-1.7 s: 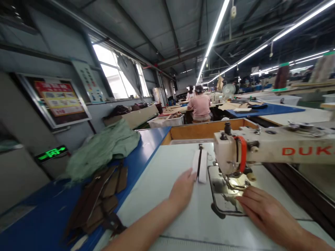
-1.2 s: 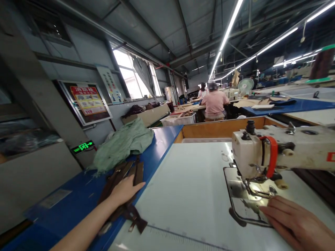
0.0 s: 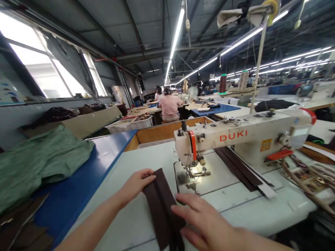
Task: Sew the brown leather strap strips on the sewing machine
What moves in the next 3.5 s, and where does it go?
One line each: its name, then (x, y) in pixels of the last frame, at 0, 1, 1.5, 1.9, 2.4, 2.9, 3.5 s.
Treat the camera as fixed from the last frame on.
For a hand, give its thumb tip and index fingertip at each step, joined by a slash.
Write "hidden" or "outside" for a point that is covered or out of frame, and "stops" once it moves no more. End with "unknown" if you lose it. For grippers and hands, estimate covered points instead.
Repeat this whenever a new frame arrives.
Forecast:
brown zipper panel: (163, 209) (180, 195) (172, 188) (172, 189) (173, 194) (173, 197) (174, 201)
white-backed brown leather strip: hidden hidden hidden (247, 164) (252, 184) (180, 214) (164, 203)
left hand: (158, 176)/(156, 179) (171, 186)/(173, 178) (168, 190)/(176, 178) (169, 195)/(175, 182) (170, 198)/(174, 184) unknown
right hand: (183, 235)/(174, 213) (201, 216)/(198, 201) (236, 174)/(235, 171) (234, 167)/(233, 171) (277, 161)/(270, 156) (181, 187)/(178, 181) (179, 213)/(179, 209)

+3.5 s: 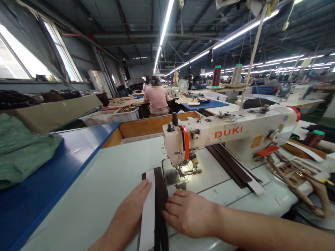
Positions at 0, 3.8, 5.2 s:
brown zipper panel: (160, 206) (168, 203) (174, 203)
white-backed brown leather strip: (149, 209) (179, 209) (181, 205)
left hand: (139, 202)/(153, 185) (168, 206)/(180, 192) (175, 192)/(183, 186)
right hand: (166, 222)/(166, 216) (180, 228)/(172, 218) (182, 206)/(186, 208)

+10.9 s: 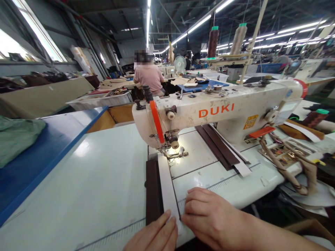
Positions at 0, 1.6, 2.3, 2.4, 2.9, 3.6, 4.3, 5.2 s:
brown zipper panel: (153, 195) (151, 183) (152, 159) (152, 157) (160, 158) (124, 187) (100, 236) (144, 180)
white-backed brown leather strip: (167, 190) (165, 183) (163, 160) (163, 158) (153, 165) (134, 179) (69, 248) (128, 184)
right hand: (190, 232)/(184, 227) (182, 220)/(176, 219) (171, 178)/(172, 180) (169, 173)/(171, 174) (168, 164)/(173, 168) (174, 182)/(171, 185) (179, 207)/(170, 208) unknown

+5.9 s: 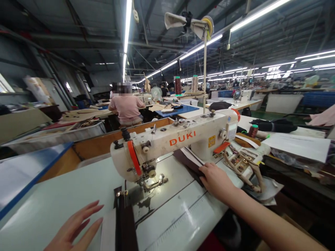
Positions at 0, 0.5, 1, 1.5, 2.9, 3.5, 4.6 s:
brown zipper panel: (125, 227) (125, 227) (119, 250) outside (133, 239) (134, 233) (134, 233)
white-backed brown leather strip: (108, 234) (108, 234) outside outside (123, 227) (124, 219) (125, 219)
white-backed brown leather strip: (198, 162) (205, 165) outside outside (139, 241) (142, 235) (143, 234)
right hand: (203, 177)/(200, 176) (210, 165)/(206, 165) (130, 229)/(130, 224) outside outside outside outside

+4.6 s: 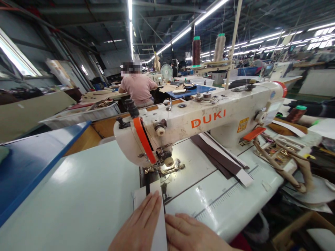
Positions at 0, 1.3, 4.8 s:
white-backed brown leather strip: (139, 202) (143, 206) (147, 218)
white-backed brown leather strip: (159, 220) (162, 218) (166, 213)
left hand: (145, 228)/(161, 204) (152, 209)/(164, 194) unknown
right hand: outside/(161, 240) (163, 219)/(169, 219) outside

